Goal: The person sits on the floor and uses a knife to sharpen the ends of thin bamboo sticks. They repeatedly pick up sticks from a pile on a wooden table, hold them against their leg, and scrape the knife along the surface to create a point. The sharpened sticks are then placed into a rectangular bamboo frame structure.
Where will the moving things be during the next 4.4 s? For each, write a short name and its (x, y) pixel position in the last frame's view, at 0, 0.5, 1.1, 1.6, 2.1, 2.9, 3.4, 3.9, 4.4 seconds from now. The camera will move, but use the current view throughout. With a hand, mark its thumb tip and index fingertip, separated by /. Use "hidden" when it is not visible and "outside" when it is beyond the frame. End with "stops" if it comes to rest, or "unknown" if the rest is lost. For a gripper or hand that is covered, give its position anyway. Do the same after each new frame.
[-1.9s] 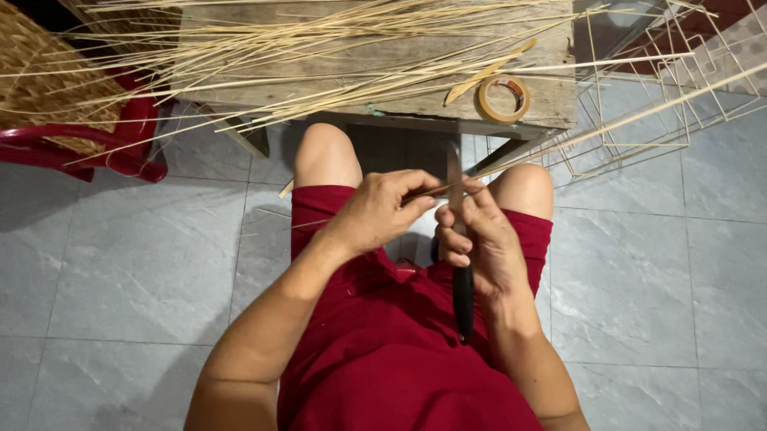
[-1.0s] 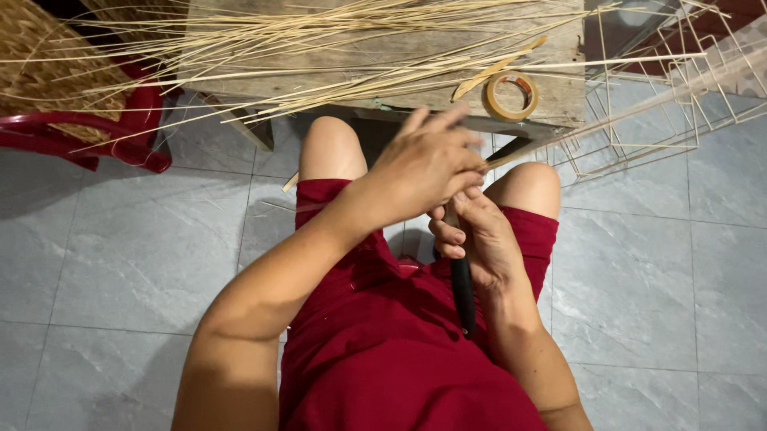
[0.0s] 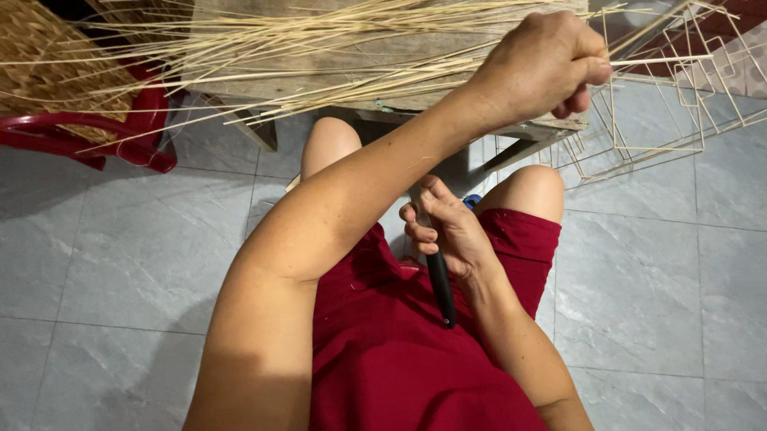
black-handled knife: (431, 248) (438, 240) (460, 232) (449, 212) (532, 210) (618, 240) (578, 236) (395, 277) (407, 300)
long thin bamboo strip: (485, 146) (472, 156) (484, 173) (481, 151) (506, 166) (531, 187) (523, 191) (463, 208) (418, 238)
thin bamboo sliver: (623, 44) (550, 7) (374, 11) hidden hidden hidden hidden hidden hidden
left hand: (608, 65)/(595, 86) (543, 10)/(533, 11) (325, 28)/(327, 20) (385, 123)/(387, 113) (344, 199)/(351, 198) (233, 193)/(231, 188) (104, 230)/(78, 222) (406, 149)/(415, 98) (568, 159)/(594, 124)
right hand: (430, 195)/(418, 180) (433, 200)/(418, 189) (464, 194)/(451, 183) (454, 175)/(441, 165) (554, 177)/(546, 159) (665, 214)/(649, 191) (612, 203)/(598, 185) (370, 232)/(356, 238) (356, 266)/(368, 279)

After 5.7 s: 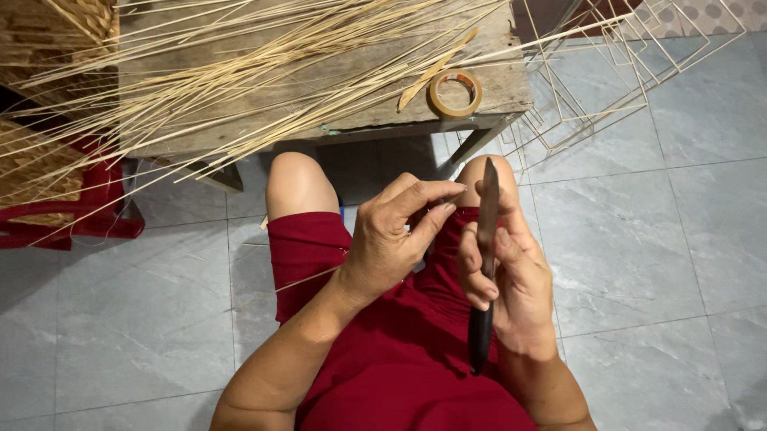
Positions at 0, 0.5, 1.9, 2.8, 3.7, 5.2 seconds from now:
black-handled knife: (484, 266) (472, 266) (479, 271) (468, 267) (456, 259) (469, 249)
long thin bamboo strip: (354, 260) (356, 260) (339, 253) (438, 195) (437, 186) (449, 176)
left hand: (452, 206)/(456, 185) (449, 206)/(455, 183) (441, 207)/(445, 193) (426, 210)/(426, 200) (424, 203)/(427, 192) (436, 196)/(441, 177)
right hand: (507, 229)/(483, 181) (491, 234)/(475, 189) (491, 231)/(480, 184) (477, 218)/(456, 188) (466, 214)/(447, 189) (480, 203)/(465, 179)

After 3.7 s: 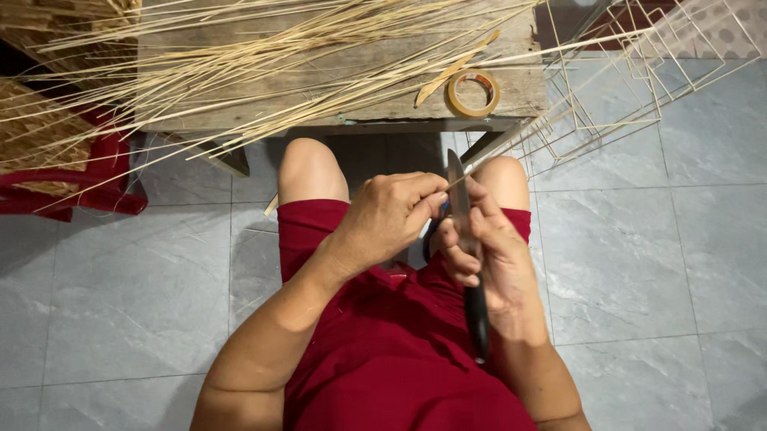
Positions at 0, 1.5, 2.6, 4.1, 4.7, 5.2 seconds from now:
black-handled knife: (469, 256) (482, 248) (472, 243) (467, 237) stops
long thin bamboo strip: (455, 182) (469, 172) (468, 175) (456, 180) (452, 181) (448, 184)
left hand: (442, 198)/(445, 187) (455, 192)/(462, 172) (447, 197)/(457, 178) (436, 200)/(437, 193) (434, 200)/(435, 198) (428, 203)/(432, 201)
right hand: (483, 212)/(464, 185) (498, 202)/(484, 177) (490, 200)/(471, 183) (479, 196)/(464, 185) (470, 197)/(458, 189) (467, 195)/(455, 187)

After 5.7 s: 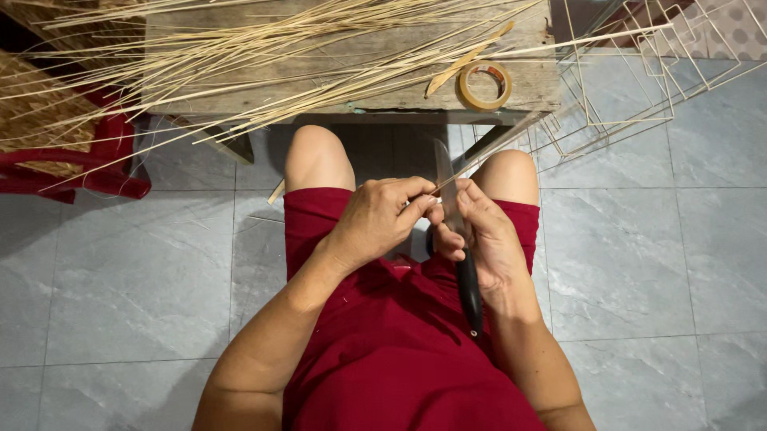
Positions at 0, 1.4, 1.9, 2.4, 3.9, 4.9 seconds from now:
black-handled knife: (459, 237) hidden (428, 180) (432, 214) (447, 232) (453, 226)
long thin bamboo strip: (451, 181) hidden (395, 184) (430, 186) (439, 215) (438, 215)
left hand: (431, 198)/(434, 194) (452, 226)/(463, 205) (355, 189)/(346, 157) (395, 213)/(403, 211) (406, 227)/(415, 244) (400, 250)/(407, 268)
right hand: (465, 192)/(449, 188) (757, 98)/outside (404, 183)/(402, 159) (416, 208)/(440, 173) (440, 219)/(440, 206) (445, 215)/(443, 202)

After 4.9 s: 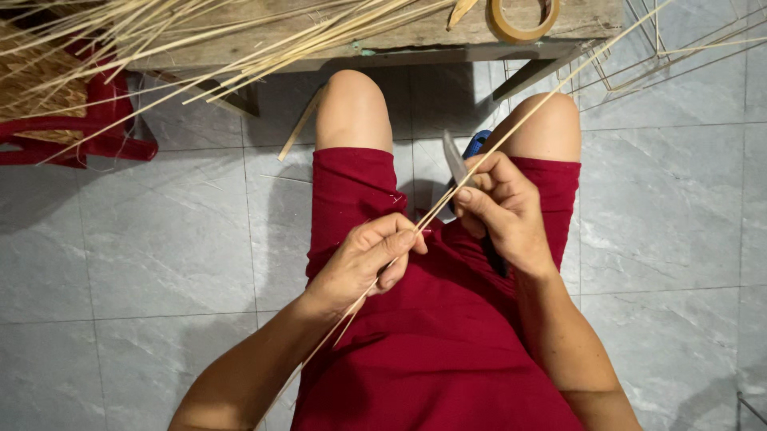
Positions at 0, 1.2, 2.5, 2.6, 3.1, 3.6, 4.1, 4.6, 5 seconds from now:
black-handled knife: (473, 201) (476, 193) (486, 185) (496, 183) (518, 173) (486, 183) (478, 188) (508, 178) (553, 156)
long thin bamboo strip: (455, 189) (457, 179) (455, 177) (452, 181) (445, 188) (441, 186) (434, 183) (429, 195) (432, 190)
left hand: (409, 232)/(419, 251) (443, 195)/(448, 187) (395, 226)/(410, 224) (384, 232)/(397, 229) (362, 251)/(374, 240) (412, 214)/(427, 208) (396, 217)/(410, 211) (391, 231)/(403, 222) (366, 241)/(383, 233)
right hand: (464, 189)/(462, 172) (465, 179)/(465, 163) (480, 168)/(480, 156) (485, 163)/(486, 152) (510, 146)/(514, 138) (471, 163)/(473, 152) (462, 170)/(460, 153) (488, 146)/(492, 136) (550, 113)/(552, 104)

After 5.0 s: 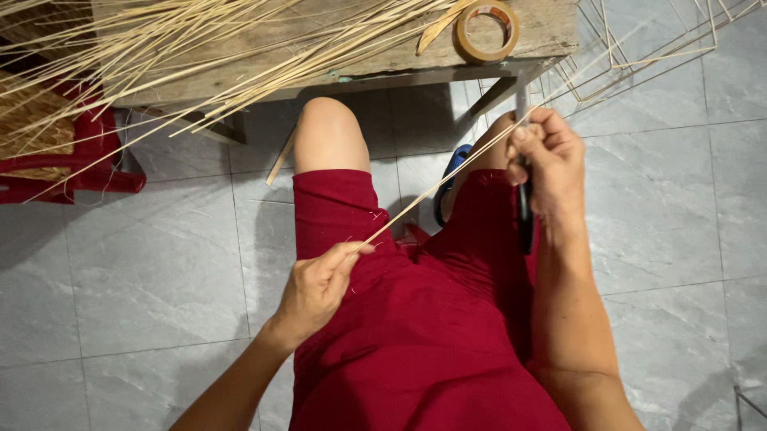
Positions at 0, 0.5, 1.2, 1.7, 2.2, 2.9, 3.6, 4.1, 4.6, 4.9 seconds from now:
black-handled knife: (524, 165) (598, 130) (484, 182) (658, 93) outside (467, 79) (464, 70) (470, 70) (531, 44) (617, 41)
long thin bamboo strip: (413, 204) (358, 220) (432, 188) (356, 134) outside hidden hidden hidden hidden hidden
long flat bamboo strip: hidden hidden hidden hidden hidden hidden (346, 54) outside (394, 15) (414, 4)
left hand: (353, 256)/(369, 247) (305, 267)/(323, 261) (423, 200)/(427, 197) (251, 182)/(263, 171) outside (235, 3)/outside (327, 40)/(325, 40) outside (338, 19)/(341, 11) (303, 3)/outside
right hand: (517, 127)/(518, 119) (613, 87)/(609, 84) (471, 149)/(463, 157) (697, 26)/(675, 41) outside (469, 20)/(441, 34) (466, 11)/(440, 26) (467, 12)/(443, 27) outside outside

